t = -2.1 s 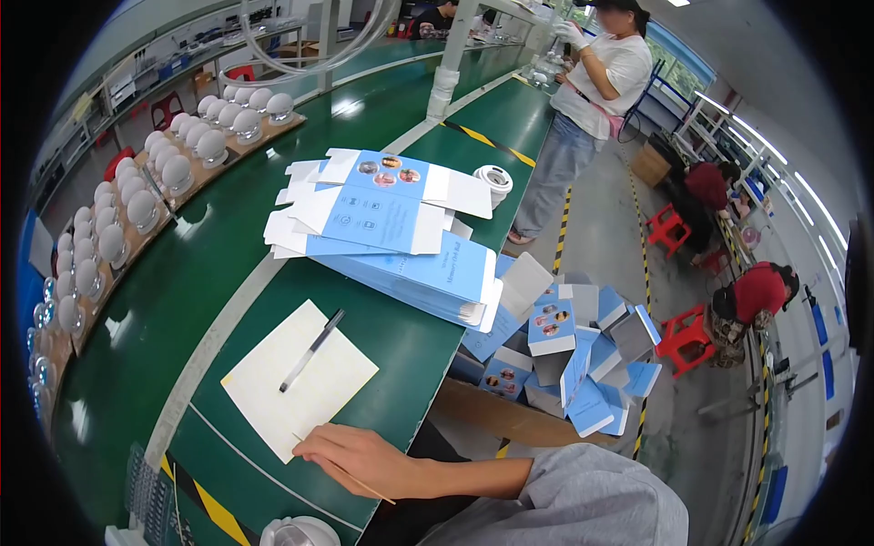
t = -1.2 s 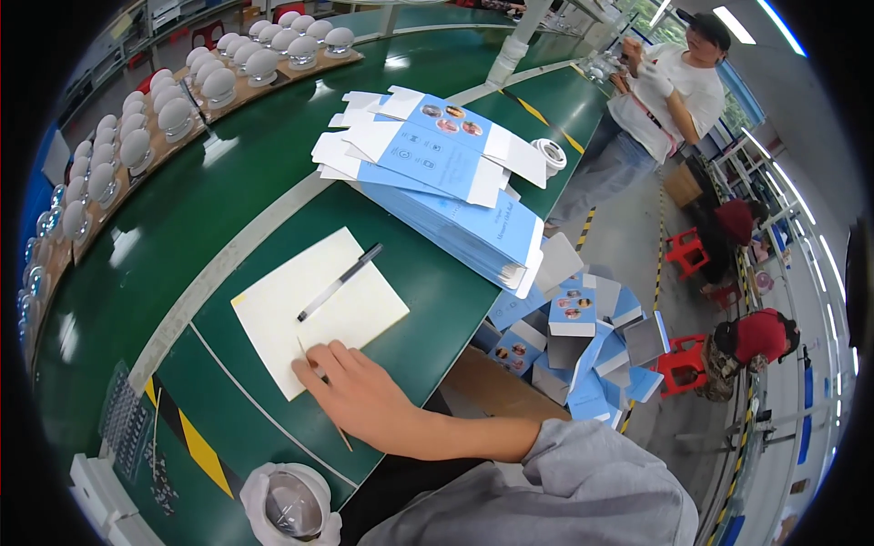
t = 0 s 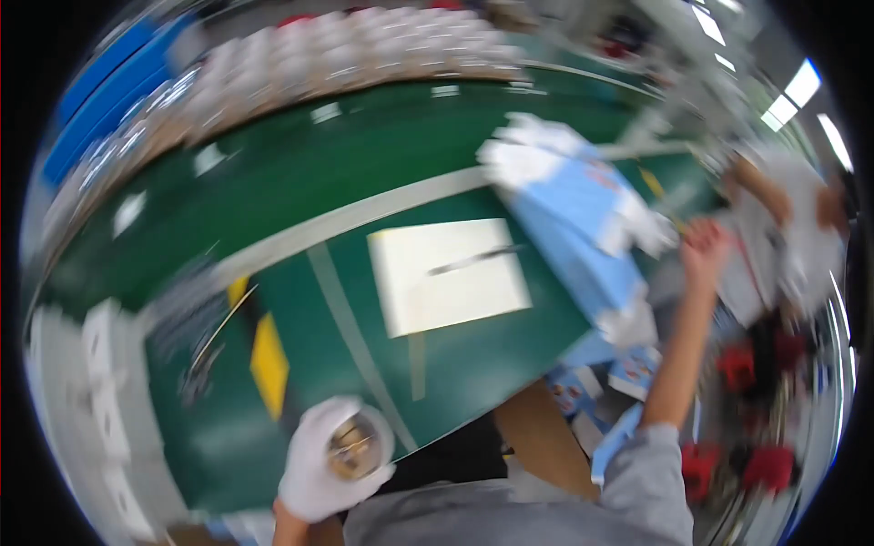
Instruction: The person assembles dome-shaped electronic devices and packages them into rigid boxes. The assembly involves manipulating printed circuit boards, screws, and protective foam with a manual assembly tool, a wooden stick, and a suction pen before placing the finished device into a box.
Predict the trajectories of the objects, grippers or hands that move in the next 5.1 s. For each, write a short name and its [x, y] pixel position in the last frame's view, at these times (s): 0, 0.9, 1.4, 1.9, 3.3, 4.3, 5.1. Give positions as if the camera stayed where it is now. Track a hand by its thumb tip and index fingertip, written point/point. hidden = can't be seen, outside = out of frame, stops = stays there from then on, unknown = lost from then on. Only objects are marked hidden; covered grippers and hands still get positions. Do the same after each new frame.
glass dome orb device: [358, 445] [370, 438] [371, 446] [364, 452] [383, 453] stops
left hand: [387, 470]/[356, 407] [394, 466]/[361, 397] [391, 462]/[378, 412] [383, 471]/[392, 442] [393, 470]/[382, 409] [395, 469]/[387, 414] [388, 471]/[397, 431]
right hand: [712, 217]/[712, 235] [370, 339]/[357, 336] [443, 348]/[429, 341] [436, 437]/[423, 436] [432, 301]/[415, 302] [427, 306]/[409, 305] [423, 307]/[407, 308]

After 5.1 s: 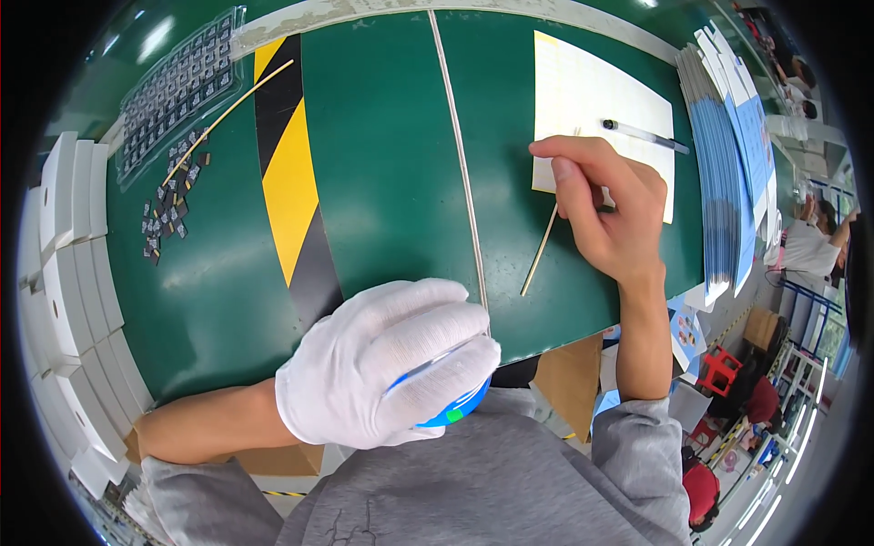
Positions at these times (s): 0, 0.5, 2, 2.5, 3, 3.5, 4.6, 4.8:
glass dome orb device: [442, 385] [442, 384] [489, 347] [512, 331] [534, 318] [556, 306] [435, 363] [432, 344]
white foam holder: hidden hidden hidden [266, 399] [266, 399] [285, 359] [431, 95] [432, 98]
left hand: [440, 398]/[490, 356] [431, 403]/[490, 353] [467, 365]/[500, 323] [480, 359]/[498, 321] [527, 357]/[547, 326] [534, 332]/[551, 281] [433, 382]/[473, 328] [415, 389]/[469, 344]
right hand: [565, 160]/[540, 150] [559, 159]/[533, 152] [327, 165]/[281, 165] outside/[324, 532] [260, 418]/[252, 417] [307, 385]/[303, 385] [458, 210]/[395, 135] [544, 154]/[525, 82]

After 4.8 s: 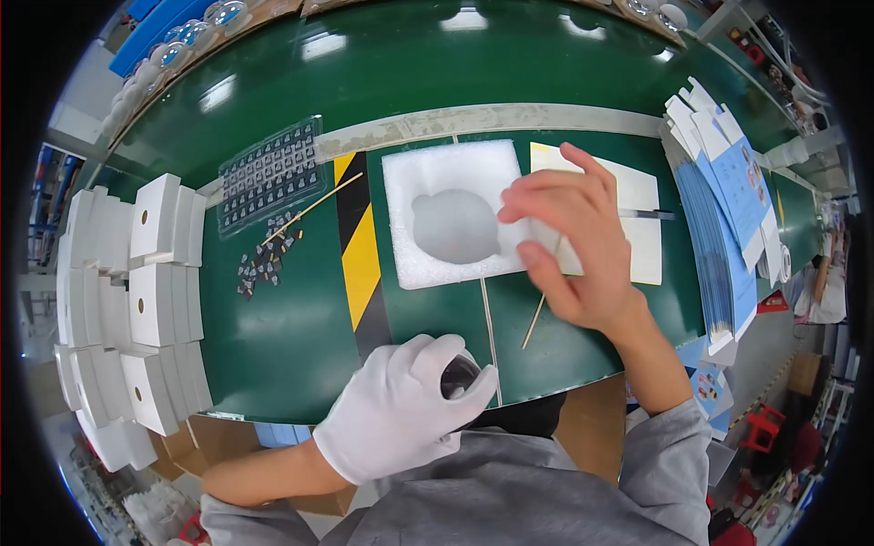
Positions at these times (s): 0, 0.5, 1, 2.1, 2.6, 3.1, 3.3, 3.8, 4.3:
glass dome orb device: [457, 379] [409, 365] [443, 274] [449, 262] [415, 267] [385, 257] [412, 261] [424, 264] [262, 488]
white foam holder: [453, 214] [464, 217] [466, 258] [464, 265] [403, 267] [414, 259] [434, 262] [432, 260] [674, 537]
blue product box: hidden hidden hidden hidden [701, 441] [688, 447] [703, 421] [679, 408] hidden
left hand: [443, 415]/[483, 379] [445, 377]/[484, 324] [440, 310]/[466, 218] [462, 267]/[451, 148] [441, 271]/[442, 205] [370, 279]/[394, 185] [406, 289]/[401, 199] [441, 297]/[432, 240] [522, 537]/[120, 452]
right hand: [526, 244]/[503, 202] [489, 288]/[503, 147] [443, 323]/[477, 172] [435, 327]/[472, 177] [422, 333]/[463, 196] [666, 442]/[707, 431] [699, 462]/[722, 454] [841, 273]/[843, 248] [484, 130]/[477, 43]

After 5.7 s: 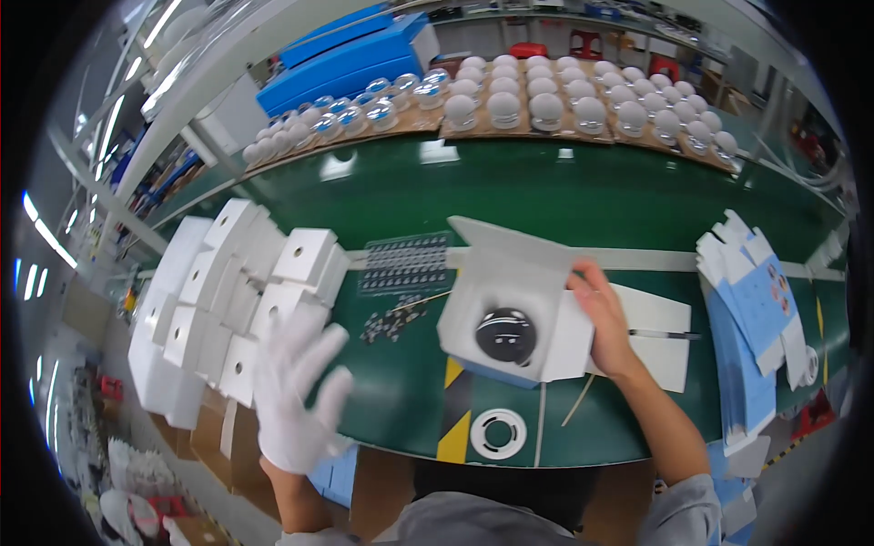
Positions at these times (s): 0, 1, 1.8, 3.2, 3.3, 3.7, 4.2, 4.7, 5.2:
blue product box: [511, 311] [531, 310] [526, 329] [520, 340] [519, 339] [522, 335] stops
left hand: [360, 390]/[347, 340] [509, 397]/[550, 328] [455, 318]/[456, 271] [488, 404]/[511, 345] [488, 399]/[508, 343] [484, 386]/[504, 363] [492, 396]/[501, 382] [490, 425]/[499, 393] [488, 387]/[484, 352]
right hand: [577, 285]/[561, 261] [580, 305]/[557, 277] [617, 315]/[559, 264] [535, 400]/[521, 354] [536, 395]/[521, 353] [539, 392]/[519, 365] [536, 397]/[515, 370] [535, 406]/[513, 379] [514, 396]/[554, 293]

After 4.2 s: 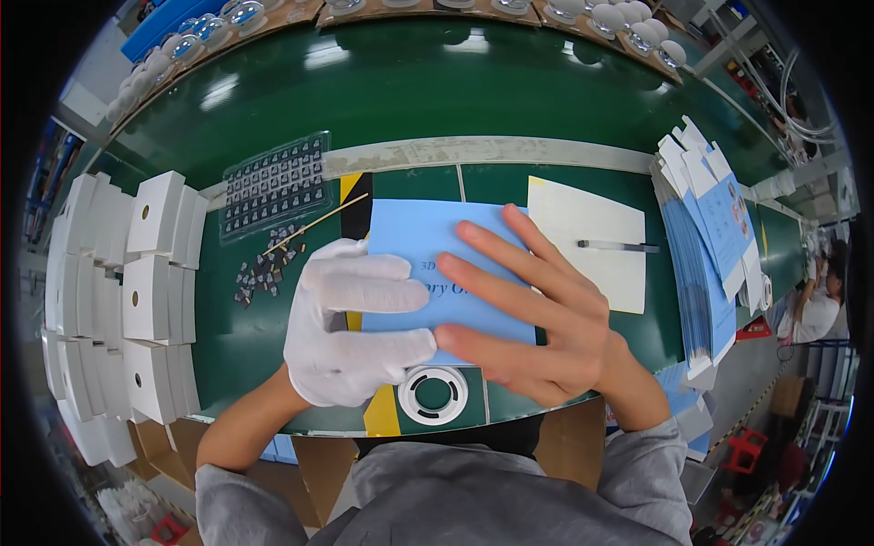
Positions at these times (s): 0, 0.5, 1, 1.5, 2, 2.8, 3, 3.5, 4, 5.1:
blue product box: [448, 280] [446, 280] [433, 270] [434, 267] [513, 493] [218, 449] [246, 424] [255, 433] [267, 440] hidden
left hand: [414, 367]/[424, 350] [421, 400]/[424, 361] [405, 342]/[389, 302] [422, 339]/[347, 211] [495, 537]/[526, 507] [232, 457]/[210, 437] [256, 437]/[236, 420] [269, 416]/[255, 423] [260, 439]/[266, 441] [364, 412]/[383, 418]
right hand: [479, 361]/[442, 332] [480, 376]/[441, 343] [444, 352]/[488, 203] [438, 351]/[505, 192] [556, 489]/[562, 402] [320, 433]/[263, 389] [332, 432]/[273, 387] [338, 430]/[277, 391] [333, 425]/[266, 389] [443, 424]/[428, 366]

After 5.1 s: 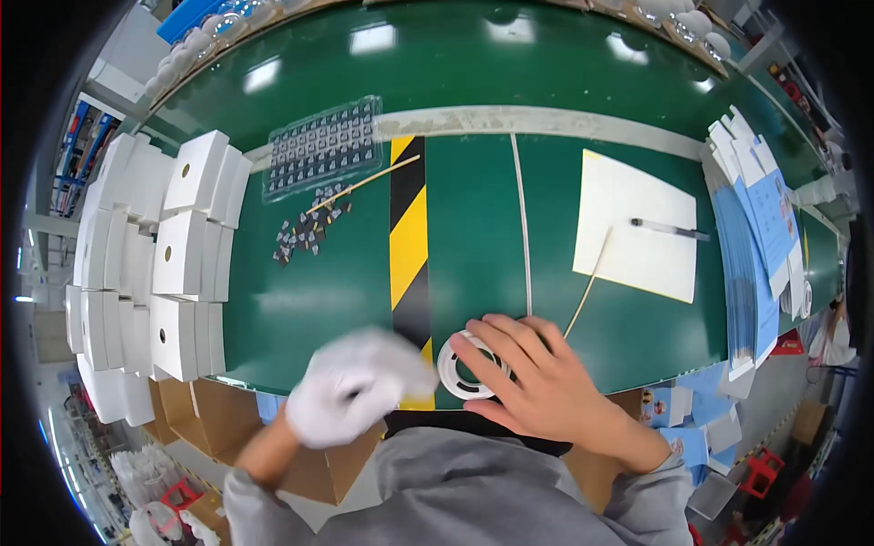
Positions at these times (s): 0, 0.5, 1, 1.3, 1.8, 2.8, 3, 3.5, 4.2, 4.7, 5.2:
white plastic ring base: [472, 364] [461, 354] [477, 338] hidden hidden hidden hidden hidden hidden [787, 286] [785, 285]
left hand: [394, 382]/[414, 392] [472, 232]/[467, 263] [458, 237]/[460, 257] [466, 237]/[469, 257] [469, 235]/[470, 255] [468, 246]/[472, 261] [467, 244]/[471, 258] [469, 239]/[473, 256] [482, 255]/[492, 265] stops
right hand: [476, 405]/[466, 340] [469, 396]/[420, 333] [468, 382]/[436, 321] [465, 379]/[435, 318] [465, 374]/[439, 308] [464, 374]/[446, 312] [462, 372]/[442, 308] [501, 391]/[502, 321] [790, 296]/[803, 272] [774, 302]/[782, 263] [773, 298]/[786, 250]

